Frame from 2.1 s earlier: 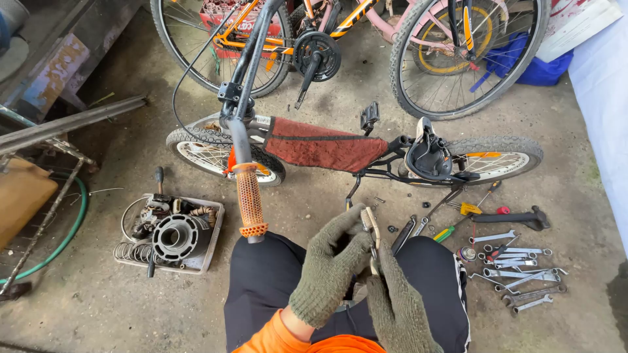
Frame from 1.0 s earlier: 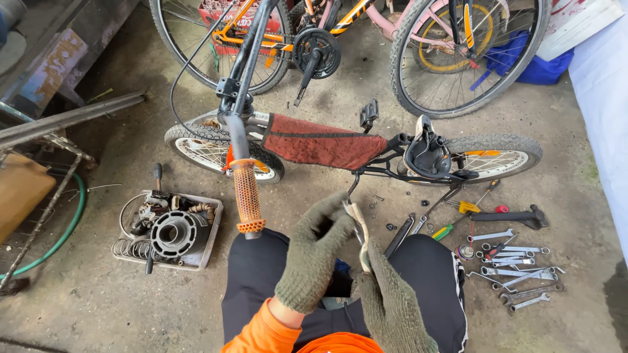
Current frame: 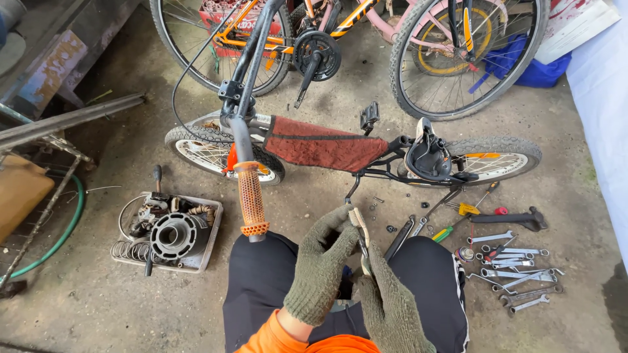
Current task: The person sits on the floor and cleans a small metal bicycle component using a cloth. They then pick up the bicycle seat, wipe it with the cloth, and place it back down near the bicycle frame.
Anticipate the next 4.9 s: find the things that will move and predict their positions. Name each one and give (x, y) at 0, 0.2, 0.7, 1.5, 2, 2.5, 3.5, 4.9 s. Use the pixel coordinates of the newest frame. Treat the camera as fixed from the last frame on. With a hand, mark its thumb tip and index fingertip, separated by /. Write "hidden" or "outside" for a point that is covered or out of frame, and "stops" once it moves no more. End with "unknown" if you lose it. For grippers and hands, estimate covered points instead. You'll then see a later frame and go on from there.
old beige toothbrush: (366, 240) (360, 245) (356, 249) (360, 244) (353, 249) (354, 250) (360, 245) (363, 243)
small metal axle bolt: (353, 220) (344, 226) (340, 229) (346, 223) (332, 218) (329, 211) (345, 224) (352, 227)
left hand: (354, 231)/(356, 212) (338, 223)/(335, 201) (333, 227)/(334, 206) (346, 233)/(344, 206) (335, 230)/(327, 203) (331, 221)/(324, 199) (347, 231)/(341, 207) (353, 231)/(351, 209)
right hand: (366, 288)/(372, 250) (360, 293)/(367, 257) (357, 295)/(363, 257) (360, 292)/(365, 253) (354, 295)/(359, 257) (359, 297)/(361, 260) (358, 289)/(366, 253) (361, 290)/(366, 248)

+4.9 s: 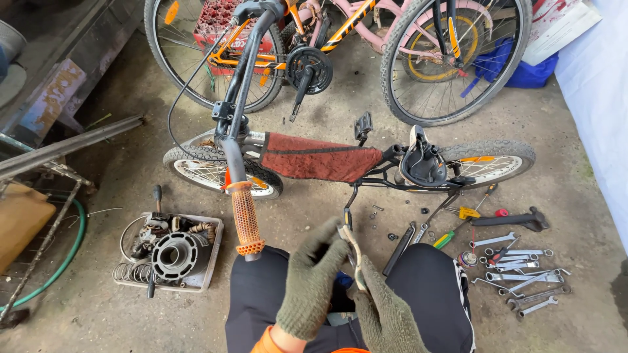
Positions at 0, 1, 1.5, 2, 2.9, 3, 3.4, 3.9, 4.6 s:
old beige toothbrush: (358, 256) (359, 254) (360, 254) (367, 243) (371, 246) (369, 247) (374, 242) (377, 236) (376, 230)
small metal axle bolt: (345, 240) (345, 237) (348, 234) (359, 226) (360, 230) (356, 225) (363, 226) (366, 220) (357, 198)
left hand: (346, 245)/(343, 222) (341, 240)/(336, 219) (347, 237)/(343, 217) (356, 232)/(352, 209) (357, 238)/(354, 211) (354, 231)/(349, 204) (361, 234)/(357, 206) (363, 225)/(358, 199) (356, 207)/(351, 181)
right hand: (359, 303)/(362, 261) (363, 302)/(365, 263) (361, 302)/(365, 264) (367, 291)/(374, 257) (370, 298)/(374, 258) (369, 294)/(373, 258) (374, 290)/(379, 254) (378, 284)/(384, 249) (376, 278)/(379, 243)

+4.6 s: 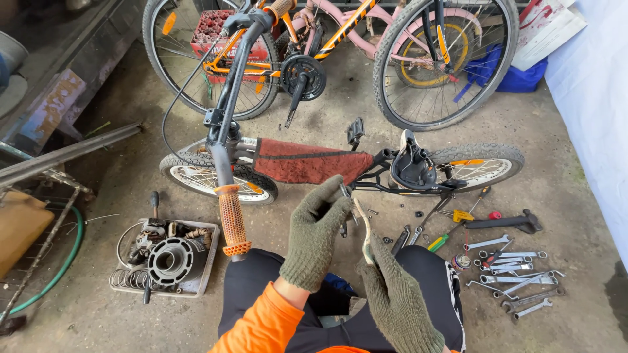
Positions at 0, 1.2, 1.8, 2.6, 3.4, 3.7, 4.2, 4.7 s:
old beige toothbrush: (368, 229) (372, 235) (372, 241) (374, 237) (366, 247) (373, 238) (371, 238) (366, 240)
small metal axle bolt: (347, 198) (356, 216) (348, 203) (361, 229) (343, 213) (362, 241) (359, 240) (349, 221)
left hand: (347, 206)/(342, 182) (352, 223)/(351, 198) (347, 211)/(344, 184) (354, 230)/(354, 200) (339, 223)/(335, 194) (353, 233)/(354, 208) (350, 233)/(352, 207) (343, 223)/(337, 190)
right hand: (368, 277)/(371, 242) (372, 282)/(378, 250) (373, 286)/(377, 254) (373, 285)/(381, 249) (368, 293)/(372, 258) (373, 285)/(380, 250) (371, 286)/(376, 249) (369, 285)/(372, 253)

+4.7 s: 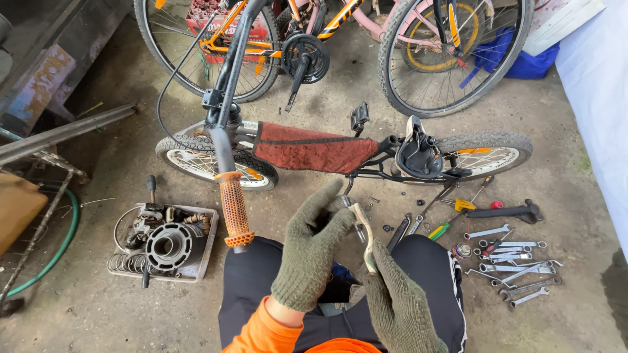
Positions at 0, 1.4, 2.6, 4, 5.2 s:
old beige toothbrush: (370, 236) (384, 229) (373, 241) (373, 234) (361, 242)
small metal axle bolt: (354, 218) (362, 214) (351, 210) (354, 225) (339, 209)
left hand: (348, 220)/(342, 184) (355, 230)/(364, 213) (349, 229)/(357, 204) (351, 241)/(363, 222) (340, 228)/(343, 203)
right hand: (372, 282)/(376, 249) (381, 275)/(389, 239) (383, 276)/(380, 249) (382, 270)/(380, 243) (370, 281)/(369, 252)

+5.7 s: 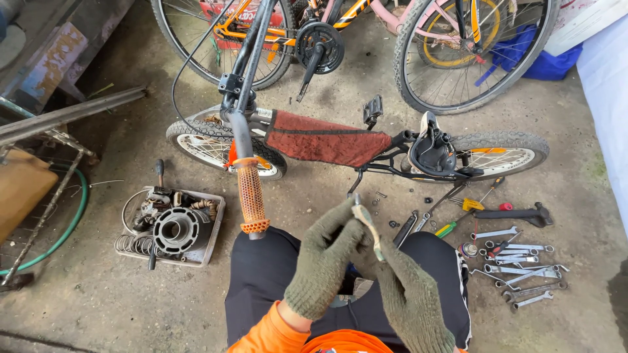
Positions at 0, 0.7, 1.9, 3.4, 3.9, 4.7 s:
small metal axle bolt: (357, 202) (351, 200) (363, 217) (347, 200) (341, 197) (350, 201)
left hand: (358, 228)/(363, 201) (353, 219)/(356, 194) (362, 236)/(370, 213) (350, 222)/(350, 194) (341, 216)/(346, 191) (355, 223)/(352, 196)
right hand: (383, 274)/(382, 244) (377, 278)/(377, 246) (384, 270)/(387, 237) (372, 281)/(371, 250) (369, 284)/(371, 254) (375, 280)/(379, 246)

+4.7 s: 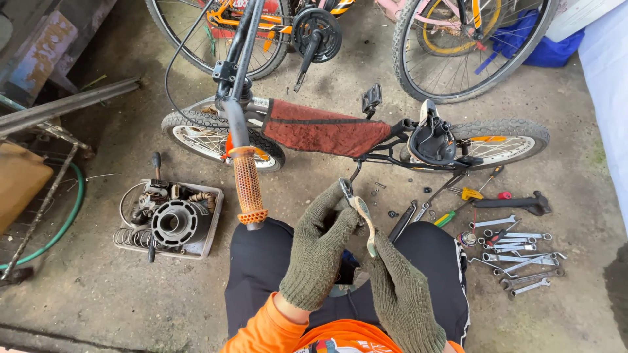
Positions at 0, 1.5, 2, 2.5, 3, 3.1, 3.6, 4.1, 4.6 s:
old beige toothbrush: (371, 227) (366, 236) (359, 246) (362, 249) (361, 250) (373, 226) (371, 226) (375, 228) (372, 233)
small metal axle bolt: (346, 192) (349, 203) (342, 211) (348, 214) (347, 213) (350, 225) stops
left hand: (352, 214)/(349, 187) (356, 241)/(350, 191) (342, 233)/(352, 195) (340, 243)/(355, 199) (343, 249)/(354, 199) (347, 255)/(359, 201) (348, 253)/(360, 200) (352, 255)/(358, 208) (352, 255)/(360, 201)
right hand: (373, 270)/(377, 236) (370, 278)/(371, 245) (363, 288)/(357, 258) (367, 286)/(356, 263) (365, 282)/(355, 266) (376, 268)/(371, 241) (374, 269)/(370, 239) (374, 272)/(370, 240) (373, 277)/(367, 248)

